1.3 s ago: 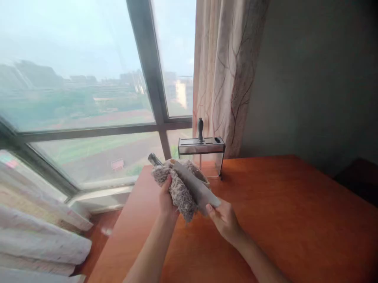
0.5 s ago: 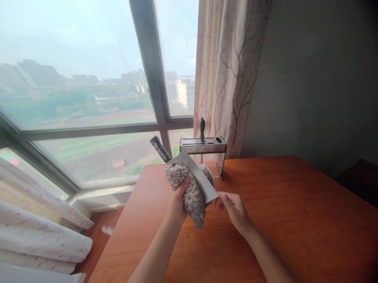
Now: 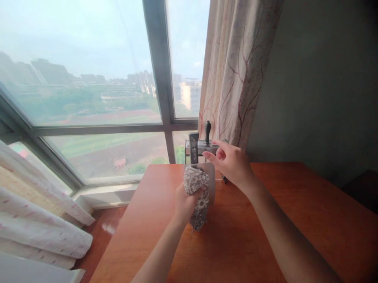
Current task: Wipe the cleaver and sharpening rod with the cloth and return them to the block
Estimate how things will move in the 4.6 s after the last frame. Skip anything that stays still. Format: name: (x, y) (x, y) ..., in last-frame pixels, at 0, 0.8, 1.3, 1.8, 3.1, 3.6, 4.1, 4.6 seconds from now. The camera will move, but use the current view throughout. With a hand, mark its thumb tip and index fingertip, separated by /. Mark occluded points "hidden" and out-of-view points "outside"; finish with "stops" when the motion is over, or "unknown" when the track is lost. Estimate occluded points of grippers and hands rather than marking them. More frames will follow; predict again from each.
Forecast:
steel cleaver: (200, 166) (213, 155) (211, 148) (207, 111) (197, 116) (195, 118) (196, 132) (195, 155)
right hand: (205, 153)/(211, 144) (206, 126)/(211, 130) (205, 115)/(209, 121) (203, 69)/(209, 80) (183, 82)/(194, 84) (178, 87)/(191, 87) (179, 103)/(191, 103) (188, 120)/(196, 124)

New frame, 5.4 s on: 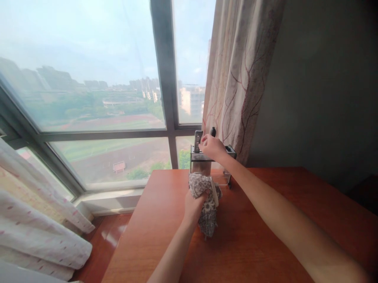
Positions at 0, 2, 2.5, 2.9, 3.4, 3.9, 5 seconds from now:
gray fluffy cloth: (206, 202) (203, 200) (211, 210) (218, 220) (229, 234) (236, 240) (235, 243)
black-handled sharpening rod: (213, 134) (236, 133) (227, 185) (229, 194) (236, 188) (249, 195) (246, 196)
left hand: (208, 191)/(204, 186) (199, 185)/(203, 184) unknown
right hand: (200, 145)/(203, 142) (239, 109)/(244, 118) (248, 173)/(245, 176) (249, 176)/(247, 180) (236, 180)/(234, 186) (261, 172)/(259, 179) (256, 173)/(253, 180)

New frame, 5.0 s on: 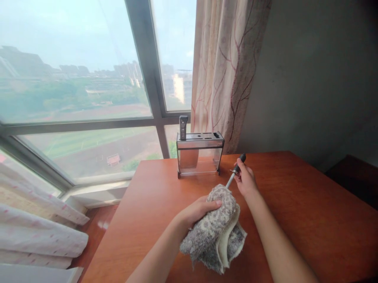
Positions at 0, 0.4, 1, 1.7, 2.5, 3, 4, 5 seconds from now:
gray fluffy cloth: (215, 228) (212, 221) (213, 227) (216, 226) (214, 228) (217, 230) (167, 176) (158, 175)
black-handled sharpening rod: (229, 182) (217, 176) (226, 182) (225, 181) (225, 183) (233, 186) (203, 179) (189, 189)
left hand: (221, 203)/(226, 206) (216, 194)/(221, 195) (220, 200)/(224, 201) (222, 200)/(227, 200) (221, 203)/(225, 204) (228, 210)/(232, 207) (153, 169)/(158, 166) (144, 171)/(150, 163)
right hand: (240, 160)/(238, 166) (218, 170)/(218, 176) (227, 166)/(229, 167) (225, 165)/(226, 170) (232, 163)/(229, 163) (246, 160)/(241, 165) (228, 179)/(222, 180) (210, 199)/(204, 195)

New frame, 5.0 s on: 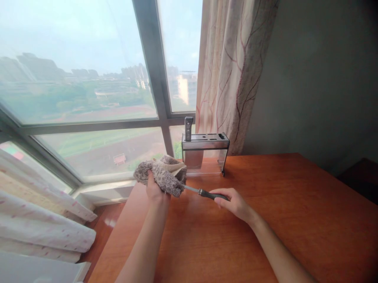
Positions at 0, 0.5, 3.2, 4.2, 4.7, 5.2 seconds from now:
gray fluffy cloth: (164, 175) (172, 178) hidden (201, 185) (196, 180) (225, 177)
black-handled sharpening rod: (194, 189) (196, 193) (190, 188) (208, 179) (193, 174) (223, 171)
left hand: (150, 170)/(156, 163) (156, 172)/(165, 162) unknown
right hand: (215, 200)/(209, 196) (210, 193)/(203, 202) (214, 198)/(212, 193) (221, 189)/(218, 184) (225, 182)/(222, 177) (231, 182)/(224, 174)

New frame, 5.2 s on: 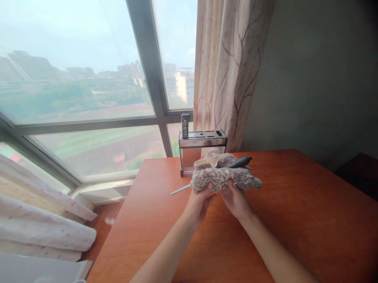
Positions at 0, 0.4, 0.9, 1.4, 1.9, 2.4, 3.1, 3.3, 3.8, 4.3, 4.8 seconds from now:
gray fluffy cloth: (221, 175) (241, 169) (231, 174) (239, 171) (239, 172) (224, 179) (240, 172) (230, 175) (238, 178) (236, 173) (235, 173)
black-handled sharpening rod: (220, 168) (235, 166) (219, 177) (214, 179) (238, 174) (228, 169) (228, 175) (231, 172) (229, 175) (218, 189) (227, 176)
left hand: (210, 185)/(207, 176) (197, 177)/(204, 180) (198, 177)/(205, 181) (199, 178)/(207, 194) (219, 196)/(217, 205) (218, 188)/(219, 199) (211, 195)/(208, 203) (211, 195)/(211, 204) (211, 195)/(213, 203) (212, 195)/(213, 204) (210, 192)/(213, 198)
right hand: (227, 180)/(220, 171) (253, 169)/(243, 164) (240, 175)/(232, 169) (249, 170)/(244, 165) (248, 169)/(240, 165) (230, 176)/(225, 171) (253, 168)/(242, 163) (240, 172)/(232, 166) (254, 169)/(241, 164) (242, 171)/(241, 164) (242, 171)/(237, 166)

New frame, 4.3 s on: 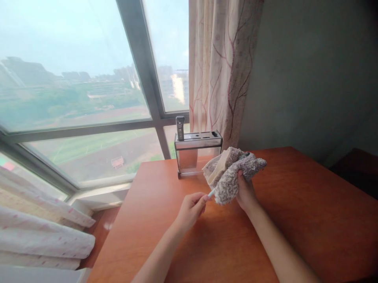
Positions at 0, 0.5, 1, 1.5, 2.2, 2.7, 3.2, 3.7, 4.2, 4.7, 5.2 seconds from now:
gray fluffy cloth: (232, 173) (231, 174) (230, 174) (238, 171) (247, 173) (242, 171) (242, 172) (226, 178) (232, 177) (249, 170) (229, 176)
black-handled sharpening rod: (215, 190) (223, 177) (216, 186) (223, 186) (228, 187) (219, 188) (222, 182) (223, 177) (221, 180) (224, 185) (218, 179)
right hand: (238, 172)/(236, 165) (238, 171)/(233, 166) (235, 172)/(235, 165) (249, 170)/(244, 164) (257, 168)/(248, 163) (248, 168)/(245, 161) (249, 169)/(242, 161) (232, 177)/(232, 168) (234, 176)/(237, 168) (260, 167)/(252, 161) (232, 176)/(234, 167)

